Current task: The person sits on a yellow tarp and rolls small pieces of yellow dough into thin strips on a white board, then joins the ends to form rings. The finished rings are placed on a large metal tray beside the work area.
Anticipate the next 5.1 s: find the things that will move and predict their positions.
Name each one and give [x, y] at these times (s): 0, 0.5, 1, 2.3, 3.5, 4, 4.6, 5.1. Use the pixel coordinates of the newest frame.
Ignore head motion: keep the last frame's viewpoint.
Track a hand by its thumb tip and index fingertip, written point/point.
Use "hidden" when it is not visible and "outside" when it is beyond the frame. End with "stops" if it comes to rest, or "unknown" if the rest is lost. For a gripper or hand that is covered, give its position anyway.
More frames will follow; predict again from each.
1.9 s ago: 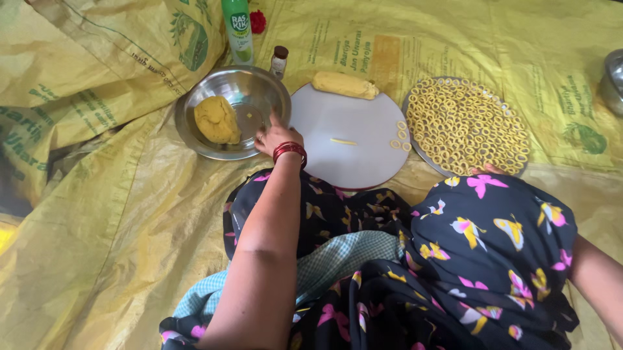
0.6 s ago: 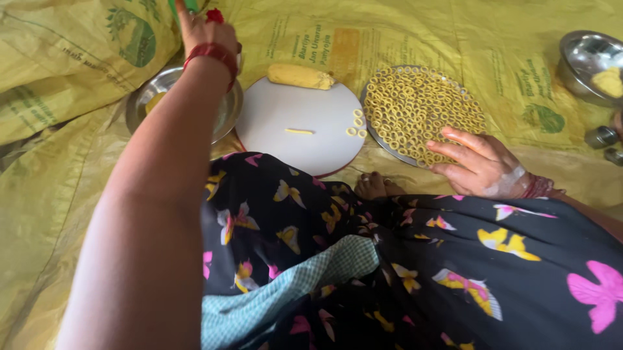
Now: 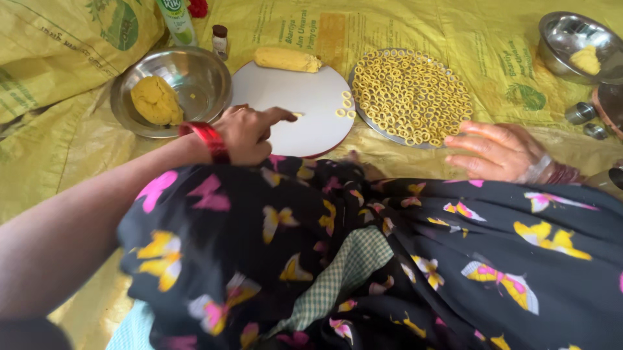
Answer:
left hand: [263, 145]/[290, 118] [257, 144]/[261, 142] [335, 157]/[347, 145] [166, 256]/[164, 236] [160, 269]/[156, 255] [143, 249]/[138, 235] [250, 27]/[236, 11] [284, 178]/[285, 174]
right hand: [467, 167]/[449, 155] [413, 147]/[400, 143] [434, 146]/[424, 139] [428, 92]/[408, 82] [328, 81]/[310, 75] [400, 113]/[405, 97] [454, 124]/[470, 110] [437, 47]/[454, 27]

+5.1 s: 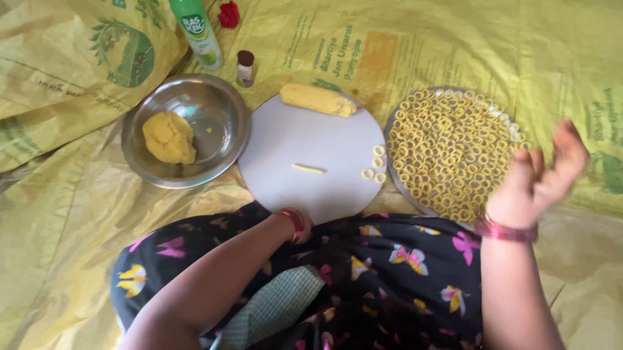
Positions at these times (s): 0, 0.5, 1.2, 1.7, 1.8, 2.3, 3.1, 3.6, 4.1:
left hand: [302, 237]/[304, 228] [305, 233]/[306, 216] [295, 240]/[295, 231] [310, 242]/[309, 233] [309, 244]/[308, 236] [303, 236]/[302, 228] [252, 148]/[236, 144] stops
right hand: [521, 153]/[555, 137] [318, 161]/[326, 133] [386, 91]/[360, 86] [470, 76]/[442, 68] [542, 89]/[504, 72] [347, 106]/[370, 78] [281, 170]/[291, 144] [262, 193]/[265, 163] [261, 204]/[266, 177]

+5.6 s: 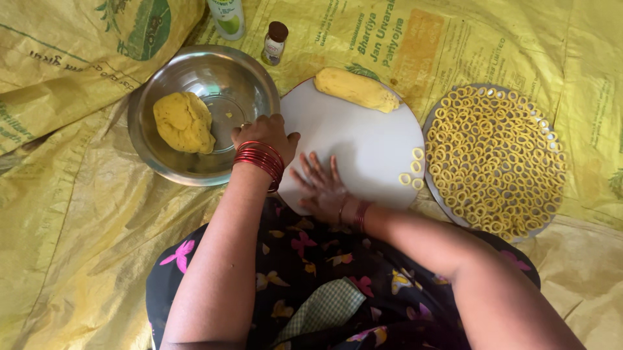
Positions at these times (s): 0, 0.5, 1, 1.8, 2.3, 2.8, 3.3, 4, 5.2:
thin yellow dough strip: hidden hidden [334, 158] hidden hidden [350, 146] hidden hidden [339, 176]
left hand: [296, 136]/[278, 131] [298, 138]/[279, 129] [298, 140]/[279, 133] [299, 137]/[279, 129] [297, 139]/[277, 130] [297, 141]/[277, 132] [298, 140]/[277, 133] [298, 142]/[279, 133] [338, 171]/[332, 167]
right hand: [300, 199]/[296, 167] [331, 141]/[336, 111] [329, 148]/[338, 119] [297, 195]/[291, 168] [306, 169]/[302, 138] [334, 118]/[339, 86] [308, 175]/[303, 142] [311, 171]/[305, 139] [362, 166]/[357, 146]

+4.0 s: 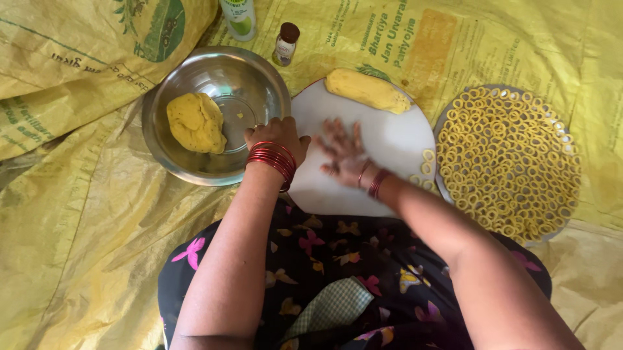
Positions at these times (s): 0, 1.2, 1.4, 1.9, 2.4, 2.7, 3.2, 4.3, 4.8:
thin yellow dough strip: hidden [347, 174] [355, 173] [371, 160] [369, 167] stops
small yellow dough piece: hidden hidden hidden [348, 167] [353, 156] [355, 155] [362, 155] [360, 146] [340, 148]
left hand: [307, 140]/[288, 131] [346, 169]/[340, 165] [353, 165]/[349, 168] [350, 155]/[350, 159] [350, 143]/[352, 148] [353, 148]/[353, 151] [354, 153]/[350, 160] [350, 141]/[354, 146] [343, 155]/[334, 153]
right hand: [319, 169]/[314, 137] [370, 165]/[366, 144] [359, 173]/[351, 153] [369, 162]/[367, 154] [358, 166]/[353, 160] [362, 156]/[360, 152] [368, 155]/[366, 146] [394, 145]/[398, 126] [379, 151]/[375, 142]

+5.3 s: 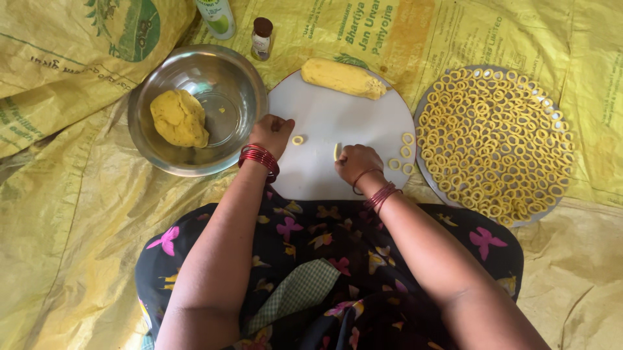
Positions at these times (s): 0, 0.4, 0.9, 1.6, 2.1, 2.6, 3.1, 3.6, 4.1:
thin yellow dough strip: [337, 153] [303, 184] [313, 178] [327, 168] [325, 170] [325, 163] [326, 154] [331, 154] [318, 158]
left hand: [292, 123]/[283, 126] [314, 150]/[314, 164] [314, 172]/[312, 169] [274, 150]/[259, 139] [284, 163]/[275, 154] [299, 152]/[299, 147] [323, 157]/[316, 152] [315, 164]/[316, 157] [316, 162]/[320, 154]
right hand: [335, 163]/[341, 161] [332, 153]/[332, 151] [339, 145]/[338, 145] [330, 203]/[328, 172] [328, 205]/[329, 174] [336, 163]/[337, 163] [323, 159]/[321, 149] [334, 161]/[335, 152] [326, 160]/[322, 153]

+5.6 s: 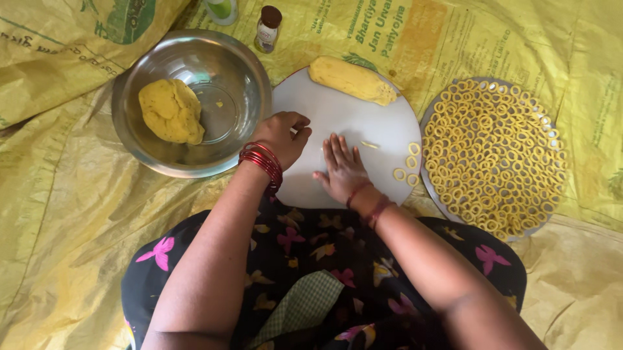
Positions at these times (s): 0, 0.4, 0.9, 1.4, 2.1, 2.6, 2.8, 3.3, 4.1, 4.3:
thin yellow dough strip: hidden [329, 155] [328, 156] [325, 164] [324, 151] [338, 142] [343, 139] hidden hidden hidden
left hand: [307, 131]/[304, 124] [310, 133]/[306, 125] [310, 136]/[307, 127] [310, 136]/[306, 127] [309, 137]/[305, 128] [307, 139]/[303, 130] [308, 142]/[304, 132] [311, 160]/[301, 142] [308, 164]/[299, 149] [297, 168]/[295, 158]
right hand: [315, 174]/[327, 139] [313, 187]/[333, 155] [309, 189]/[330, 158] [296, 205]/[319, 174] [303, 182]/[324, 150] [294, 184]/[313, 151] [330, 153]/[350, 125] [328, 158]/[345, 127] [309, 175]/[326, 138] [306, 176]/[320, 140]

